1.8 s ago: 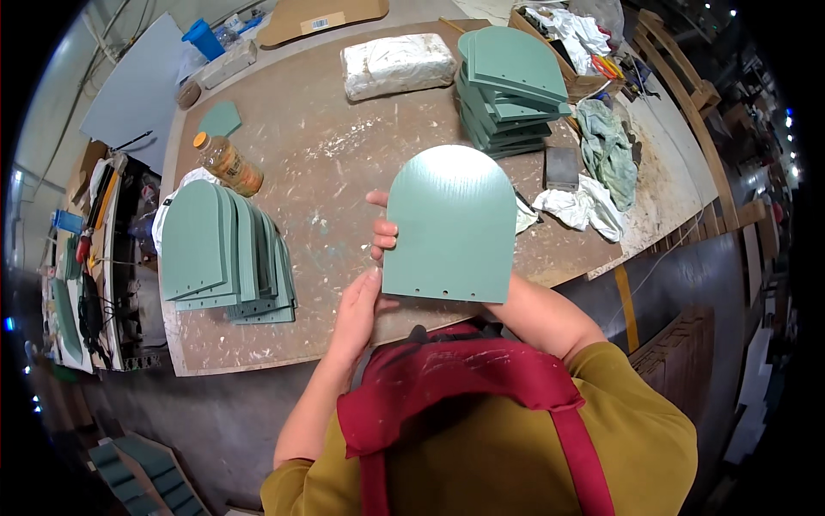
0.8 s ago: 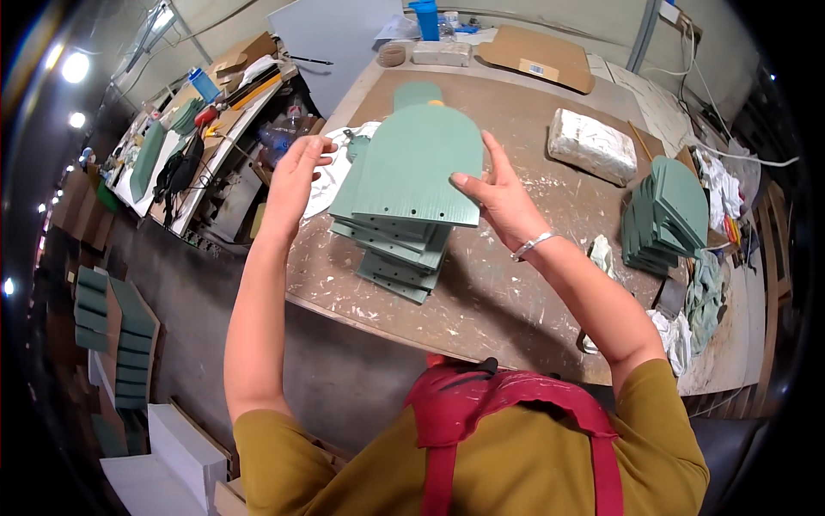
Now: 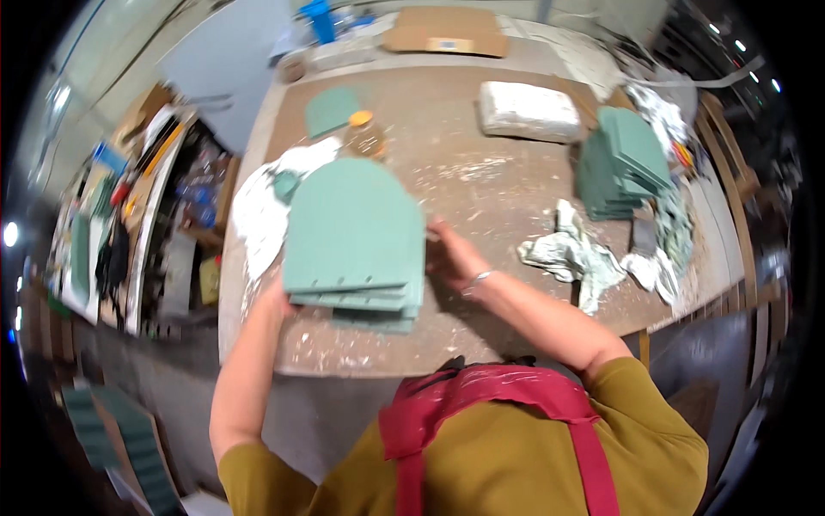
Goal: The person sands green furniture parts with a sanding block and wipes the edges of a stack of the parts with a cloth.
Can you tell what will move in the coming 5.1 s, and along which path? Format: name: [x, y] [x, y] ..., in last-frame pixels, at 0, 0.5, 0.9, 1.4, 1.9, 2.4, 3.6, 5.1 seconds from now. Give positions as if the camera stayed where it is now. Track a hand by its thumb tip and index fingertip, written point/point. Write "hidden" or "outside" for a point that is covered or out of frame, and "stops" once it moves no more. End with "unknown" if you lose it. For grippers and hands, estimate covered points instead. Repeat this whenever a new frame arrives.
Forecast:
green arched panel: [351, 226] [347, 254] [392, 258] [392, 257] [463, 283] [498, 304] [493, 329] hidden
stack of green arched panels: [358, 255] [361, 263] [404, 269] [415, 269] [482, 213] [489, 232] [492, 249] [494, 301]
green-stained white cloth: [572, 258] [572, 258] [572, 258] [572, 258] [572, 258] [572, 258] [572, 258] [490, 218]
left hand: [302, 251]/[320, 256] [319, 271]/[337, 268] [373, 278]/[388, 281] [394, 255]/[399, 257] [434, 206]/[424, 190] [423, 217]/[417, 196] [442, 197]/[448, 187] [442, 212]/[454, 206]
right hand: [433, 220]/[415, 234] [399, 234]/[376, 243] [446, 230]/[418, 245] [452, 229]/[423, 241] [539, 178]/[511, 166] [524, 190]/[511, 190] [545, 281]/[540, 259] [488, 227]/[481, 192]

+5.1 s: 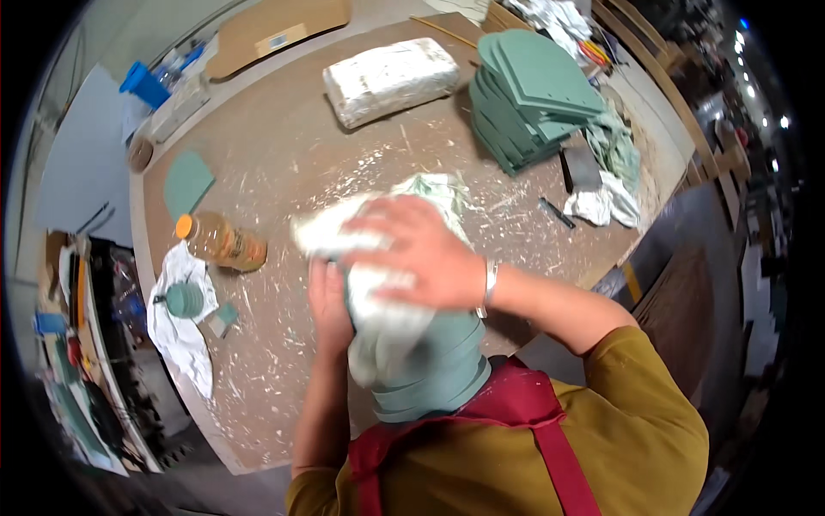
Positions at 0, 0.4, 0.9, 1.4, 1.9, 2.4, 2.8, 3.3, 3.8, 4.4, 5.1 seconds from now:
stack of green arched panels: [428, 346] [400, 329] [399, 318] [414, 320] [415, 333] [398, 288] [400, 290] [407, 285] [406, 282] [406, 291] [411, 287]
green-stained white cloth: [380, 264] [428, 207] [439, 160] [314, 287] [369, 277] [347, 339] [348, 356] [276, 308] [241, 248] [403, 195] [302, 241]
left hand: [328, 268]/[340, 248] [309, 265]/[333, 254] [308, 254]/[298, 229] [297, 271]/[279, 238] [367, 289]/[334, 244] [379, 358]/[370, 325] [379, 374]/[377, 354] [353, 354]/[334, 328] [310, 259]/[277, 234] [321, 198]/[325, 193] [278, 222]/[279, 214]
right hand: [381, 281]/[353, 241] [429, 216]/[412, 183] [438, 153]/[440, 126] [379, 233]/[368, 208] [389, 232]/[373, 203] [384, 212]/[371, 185] [386, 204]/[377, 176] [389, 203]/[379, 178] [393, 195]/[381, 167] [426, 152]/[410, 137] [358, 193]/[357, 159]

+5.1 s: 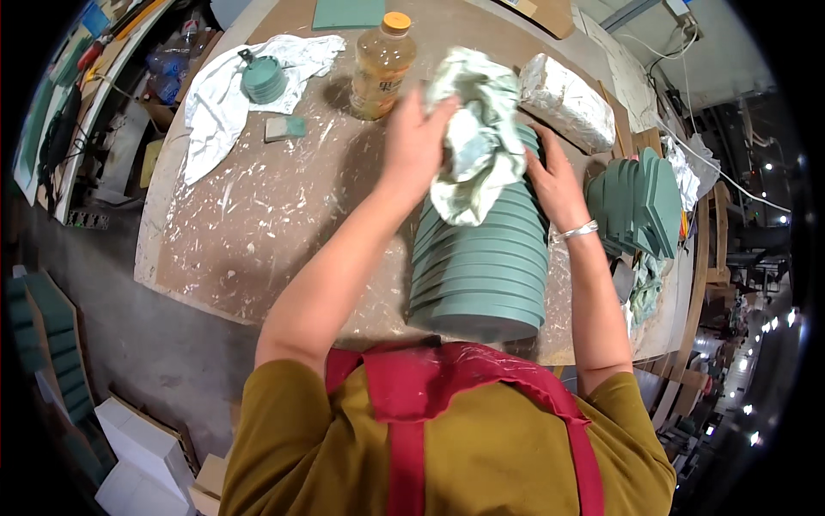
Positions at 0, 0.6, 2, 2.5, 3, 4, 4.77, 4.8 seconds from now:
green arched panel: [485, 324] [482, 323] [471, 326] [469, 328] [467, 330] [440, 333] [421, 327] [418, 329]
stack of green arched panels: [480, 248] [486, 229] [482, 254] [490, 222] [485, 234] [460, 221] [439, 222] [435, 221]
green-stained white cloth: [474, 135] [451, 155] [523, 191] [436, 239] [558, 102] [552, 214] [568, 197] [563, 177]
left hand: [456, 103]/[451, 100] [452, 194]/[447, 162] [495, 214]/[508, 173] [427, 308]/[427, 262] [552, 166]/[563, 113] [485, 97]/[472, 98] [474, 98]/[457, 93] [471, 99]/[455, 95]
right hand: [519, 149]/[528, 128] [514, 129]/[515, 129] [531, 116]/[527, 115] [543, 137]/[534, 130] [571, 154]/[539, 131] [543, 231]/[541, 219] [544, 220]/[535, 204] [538, 202]/[530, 189]

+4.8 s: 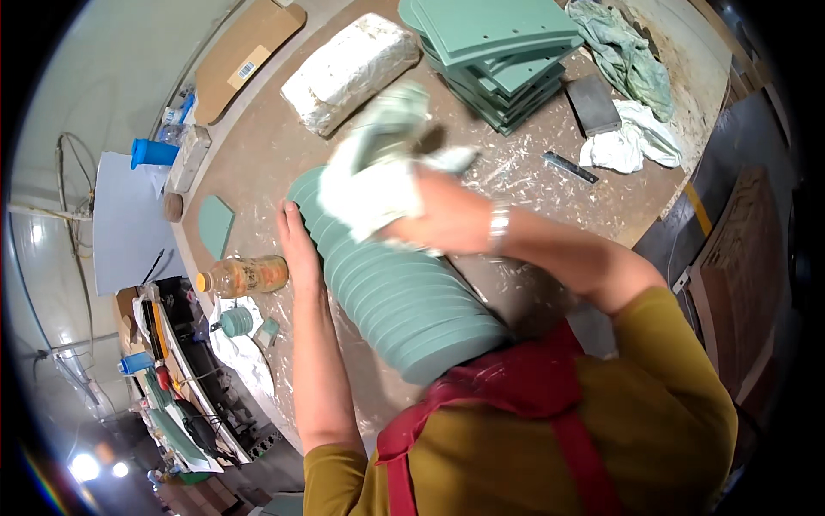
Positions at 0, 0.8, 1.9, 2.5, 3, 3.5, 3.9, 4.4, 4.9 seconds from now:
stack of green arched panels: [389, 277] [396, 323] [395, 281] [388, 273] [383, 266] [376, 274] [385, 269] [384, 265] [385, 262]
green-stained white cloth: [376, 165] [354, 263] [308, 166] [391, 175] [388, 170] [374, 177] [388, 164] [465, 200] [487, 160]
left hand: [289, 204]/[295, 198] [287, 242]/[306, 221] [289, 241]/[315, 227] [297, 257]/[325, 238] [299, 263]/[324, 242] [295, 269]/[323, 244] [299, 260]/[331, 236] stops
right hand: [375, 227]/[372, 213] [417, 298]/[385, 263] [307, 209]/[283, 196] [409, 203]/[396, 203] [397, 203]/[382, 190] [382, 195]/[367, 192] [389, 174]/[374, 149] [501, 218]/[483, 210] [367, 164]/[363, 176]

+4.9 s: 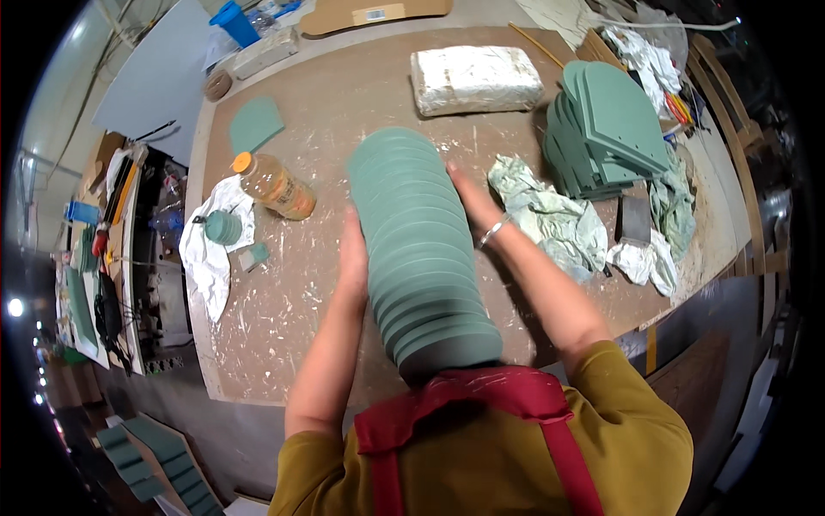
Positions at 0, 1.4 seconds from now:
green arched panel: [451, 353] [446, 319]
stack of green arched panels: [418, 252] [427, 230]
left hand: [350, 207]/[375, 206] [425, 332]/[381, 286]
right hand: [456, 164]/[437, 171] [459, 138]/[433, 150]

